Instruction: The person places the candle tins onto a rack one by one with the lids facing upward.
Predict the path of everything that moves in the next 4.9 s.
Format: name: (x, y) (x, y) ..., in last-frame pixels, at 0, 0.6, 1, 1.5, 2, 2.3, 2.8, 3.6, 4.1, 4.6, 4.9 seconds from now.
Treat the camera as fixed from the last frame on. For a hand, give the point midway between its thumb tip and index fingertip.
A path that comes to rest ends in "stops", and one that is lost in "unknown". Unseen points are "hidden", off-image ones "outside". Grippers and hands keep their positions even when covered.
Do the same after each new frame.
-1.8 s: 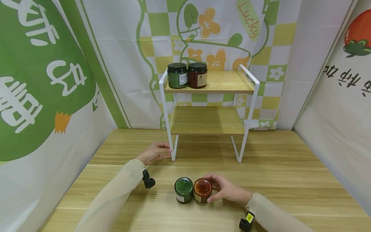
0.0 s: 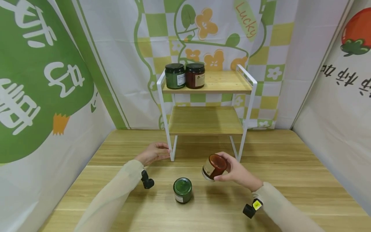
amber candle jar with silver lid: (214, 167) (223, 153) (219, 154) (220, 152) (221, 152) (221, 150) (223, 145) (224, 119) (224, 94) (223, 73) (223, 71)
right hand: (207, 166) (214, 150) (213, 148) (213, 147) (214, 147) (216, 146) (217, 141) (219, 115) (220, 90) (218, 70) (219, 67)

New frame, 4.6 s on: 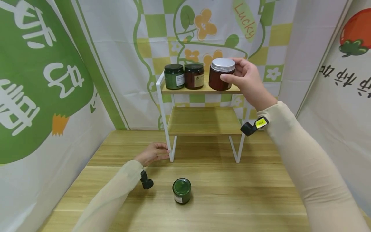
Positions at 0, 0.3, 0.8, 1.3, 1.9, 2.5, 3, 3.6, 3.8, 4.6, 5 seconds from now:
amber candle jar with silver lid: (221, 74) (222, 72) (219, 71) (218, 70) (216, 73) (214, 75) stops
right hand: (217, 71) (218, 68) (215, 67) (214, 67) (212, 69) (210, 71) (210, 72) (209, 72) (210, 71) (224, 59) (227, 74)

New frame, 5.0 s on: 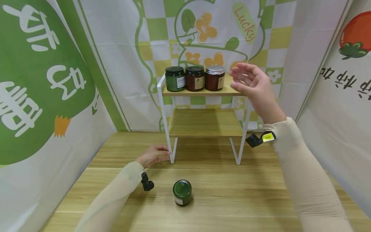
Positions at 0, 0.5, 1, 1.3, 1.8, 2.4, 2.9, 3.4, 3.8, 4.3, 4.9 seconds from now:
green candle jar with black lid: (182, 193) (182, 193) (182, 193) (182, 193) (182, 193) (182, 193) (182, 193) (182, 193) (182, 193) (190, 183) (209, 159)
right hand: (228, 76) (214, 114) (199, 145) (192, 161) (186, 179) (181, 187) (179, 189) (178, 190) (178, 191) (184, 182) (203, 158)

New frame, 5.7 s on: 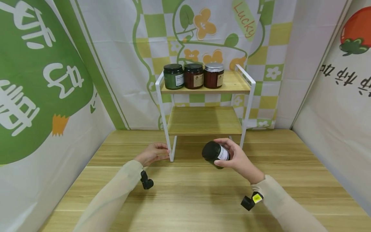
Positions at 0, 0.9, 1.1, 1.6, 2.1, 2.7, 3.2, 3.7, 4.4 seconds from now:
green candle jar with black lid: (216, 155) (216, 153) (217, 152) (219, 148) (225, 132) (231, 106) (239, 78) (241, 64) (242, 61)
right hand: (208, 150) (210, 149) (211, 149) (213, 144) (220, 129) (227, 104) (234, 76) (236, 63) (237, 59)

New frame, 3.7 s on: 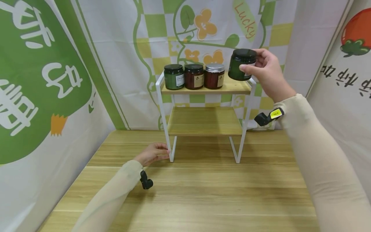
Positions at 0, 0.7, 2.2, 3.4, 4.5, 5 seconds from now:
green candle jar with black lid: (242, 64) (243, 62) (237, 69) (236, 72) (235, 75) (234, 76)
right hand: (237, 63) (238, 60) (232, 67) (229, 68) (227, 71) (227, 71)

